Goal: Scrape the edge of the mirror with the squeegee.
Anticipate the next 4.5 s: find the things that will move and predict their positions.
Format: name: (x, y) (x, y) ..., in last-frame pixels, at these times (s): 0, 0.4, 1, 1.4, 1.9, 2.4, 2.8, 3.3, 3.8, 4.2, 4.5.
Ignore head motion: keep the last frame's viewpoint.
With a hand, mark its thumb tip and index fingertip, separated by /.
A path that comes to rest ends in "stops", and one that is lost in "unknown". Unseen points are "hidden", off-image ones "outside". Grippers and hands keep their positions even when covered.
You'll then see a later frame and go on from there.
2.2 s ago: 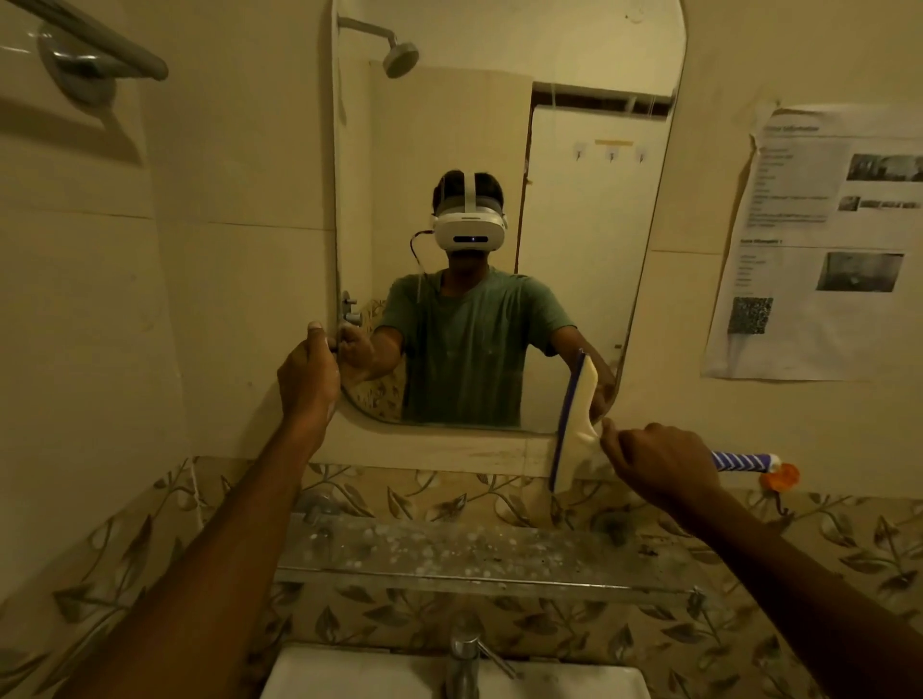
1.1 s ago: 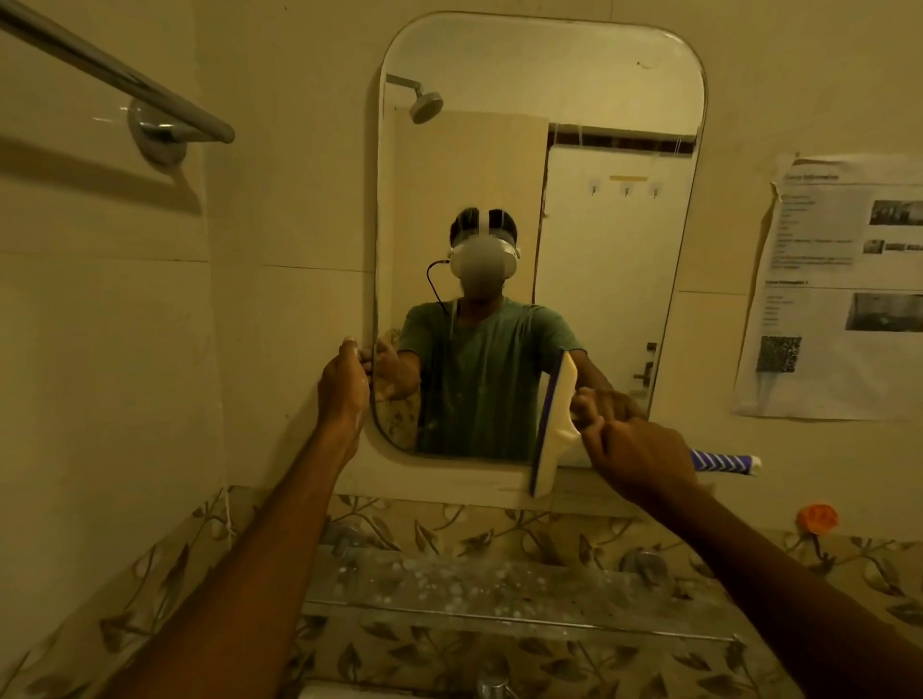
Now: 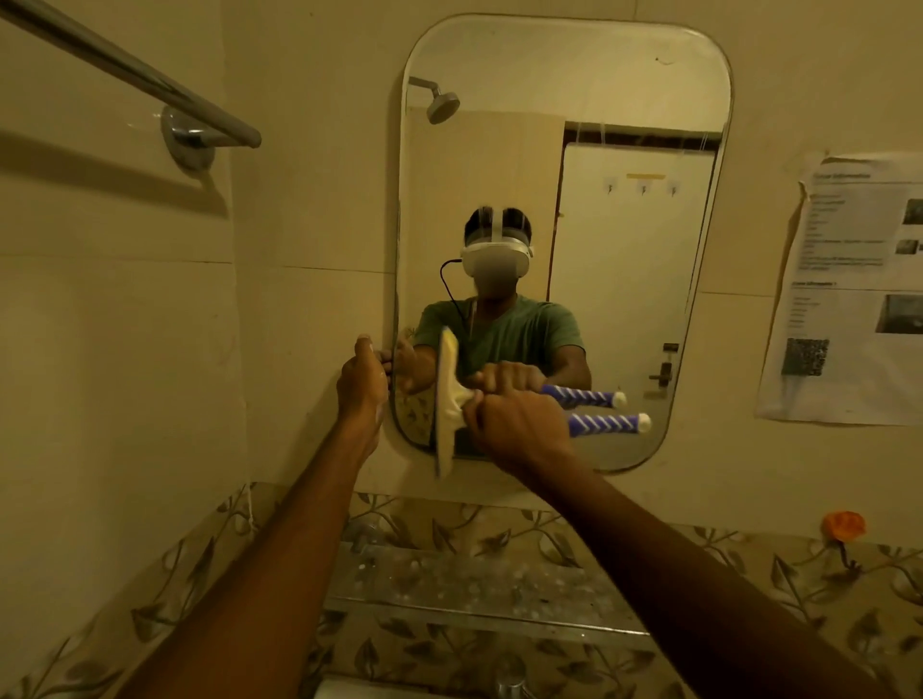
white squeegee with blue striped handle: (480, 411) (611, 412) (503, 354) (582, 355) (536, 308) (519, 277) (572, 257) (469, 205) (613, 220) (551, 215) (602, 206)
left hand: (364, 337)/(400, 356) (370, 337)/(397, 355) (380, 257)/(404, 284) (377, 253)/(401, 275) (380, 212)/(407, 229) (382, 165)/(406, 182) (378, 155)/(405, 173) (376, 121)/(402, 143) (379, 130)/(408, 151) (379, 128)/(407, 153) (381, 83)/(409, 122)
right hand: (470, 400)/(491, 423) (614, 395)/(620, 414) (500, 336)/(502, 337) (575, 334)/(579, 334) (531, 292)/(535, 305) (513, 255)/(527, 279) (563, 253)/(571, 263) (460, 183)/(488, 216) (605, 208)/(613, 220) (543, 201)/(562, 222) (591, 193)/(605, 208)

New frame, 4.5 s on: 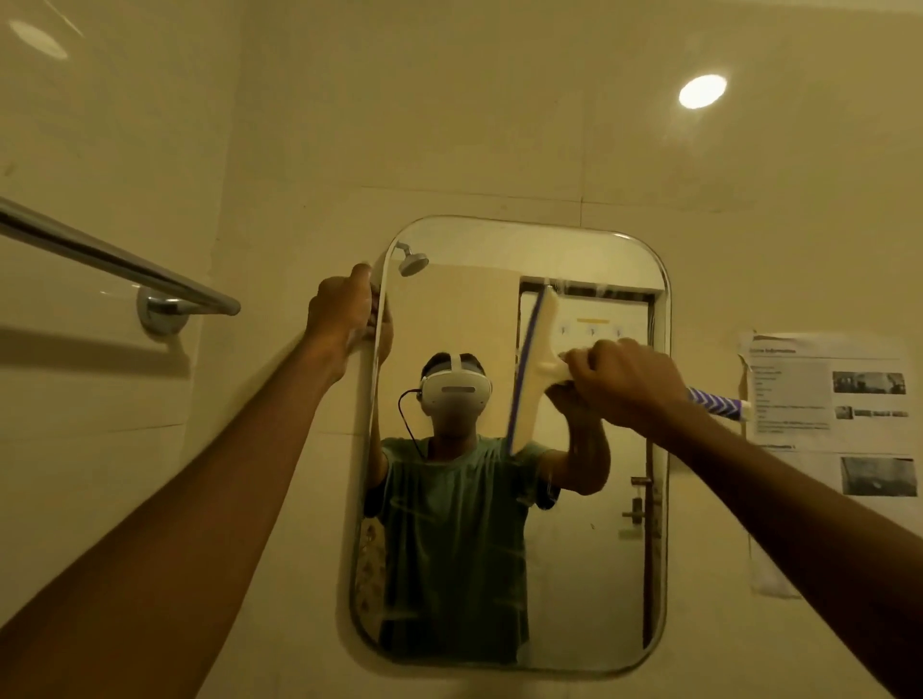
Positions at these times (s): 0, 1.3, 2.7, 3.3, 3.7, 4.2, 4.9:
white squeegee with blue striped handle: (571, 375) (568, 290) (615, 343) (613, 363) (617, 286) (619, 399) (616, 438)
left hand: (365, 266)/(389, 296) (359, 257)/(381, 283) (369, 266)/(383, 302) (362, 355)/(372, 389) (362, 355)/(371, 393) (361, 357)/(371, 392) (360, 371)/(366, 409)
right hand: (561, 364)/(574, 376) (576, 271)/(588, 288) (620, 310)/(594, 350) (609, 334)/(580, 380) (615, 252)/(595, 291) (617, 363)/(585, 403) (615, 404)/(586, 442)

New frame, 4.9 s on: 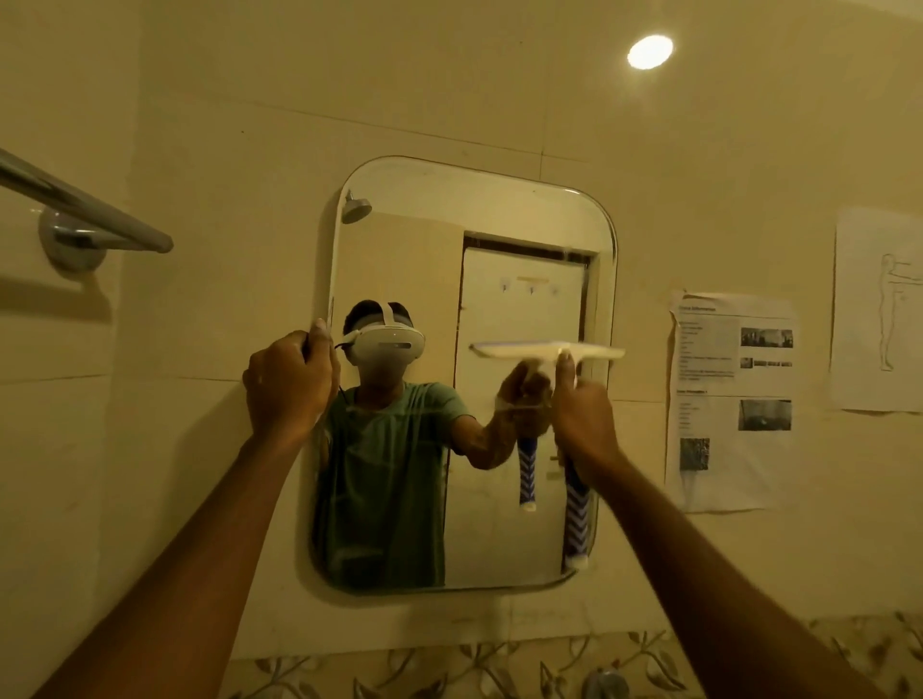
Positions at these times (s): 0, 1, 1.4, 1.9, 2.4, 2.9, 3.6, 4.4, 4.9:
white squeegee with blue striped handle: (565, 385) (387, 459) (490, 467) (398, 475) (439, 497) (558, 505) (480, 517) (545, 523) (532, 503)
left hand: (316, 318)/(322, 359) (292, 350)/(327, 392) (293, 358)/(323, 387) (286, 357)/(323, 398) (290, 366)/(325, 400) (297, 382)/(324, 401) (288, 397)/(320, 422) (297, 435)/(323, 448) (287, 426)/(319, 450)
right hand: (566, 354)/(538, 390) (353, 453)/(394, 448) (467, 455)/(497, 485) (365, 469)/(402, 453) (406, 485)/(436, 471) (535, 489)/(576, 536) (450, 508)/(469, 502) (526, 516)/(549, 531) (516, 488)/(522, 485)

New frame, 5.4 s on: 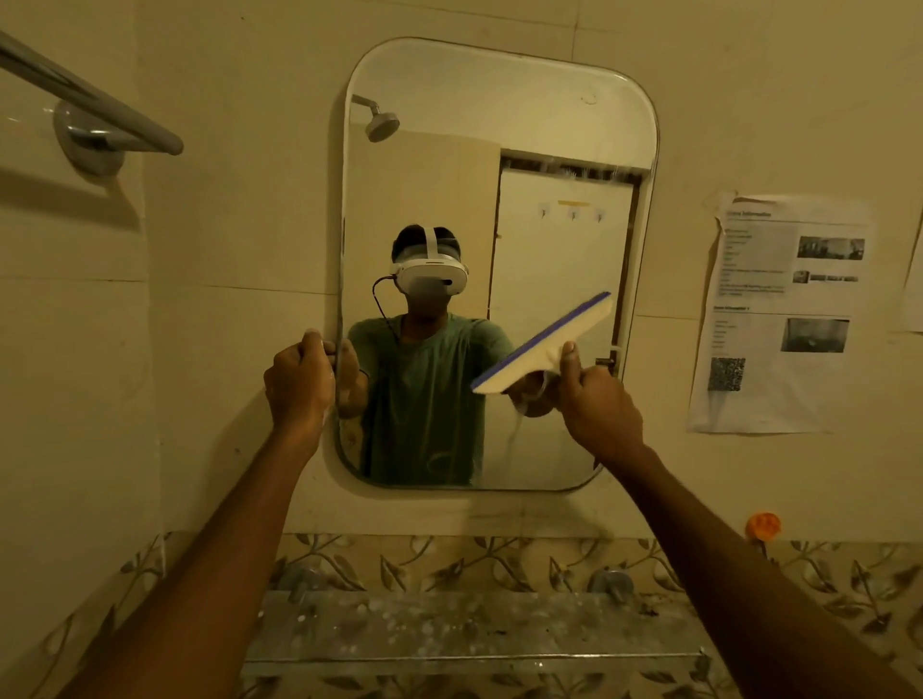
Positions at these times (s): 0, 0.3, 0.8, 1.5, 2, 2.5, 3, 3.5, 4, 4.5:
white squeegee with blue striped handle: (568, 372) (582, 444) (438, 458) (545, 450) (604, 436) (578, 406) (516, 479) (610, 467) (625, 446) (657, 487)
left hand: (307, 332)/(342, 353) (310, 335)/(340, 353) (313, 357)/(341, 377) (320, 363)/(330, 371) (319, 361)/(339, 380) stops
right hand: (562, 349)/(555, 386) (578, 423)/(567, 470) (409, 450)/(447, 468) (524, 445)/(557, 474) (588, 420)/(603, 457) (566, 397)/(569, 401) (494, 468)/(522, 508) (588, 464)/(608, 465) (608, 437)/(633, 464) (643, 478)/(653, 514)

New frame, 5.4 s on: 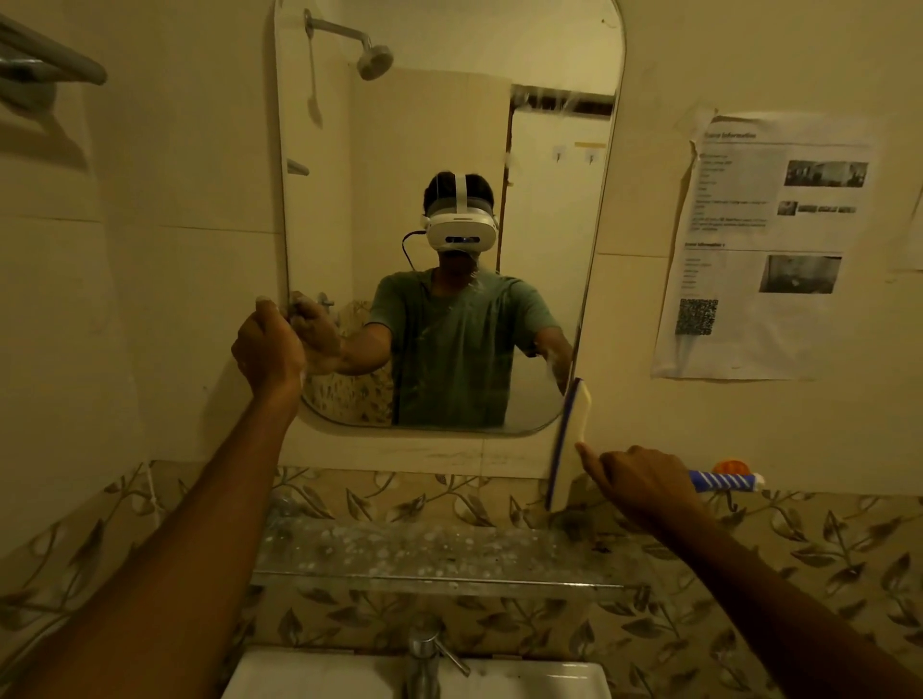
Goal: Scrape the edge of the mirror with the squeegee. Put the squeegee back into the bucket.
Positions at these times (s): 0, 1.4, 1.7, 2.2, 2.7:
white squeegee with blue striped handle: (606, 458) outside outside outside outside
left hand: (257, 305)/(291, 320) outside/(671, 663) outside outside outside
right hand: (580, 452)/(612, 483) outside outside outside outside

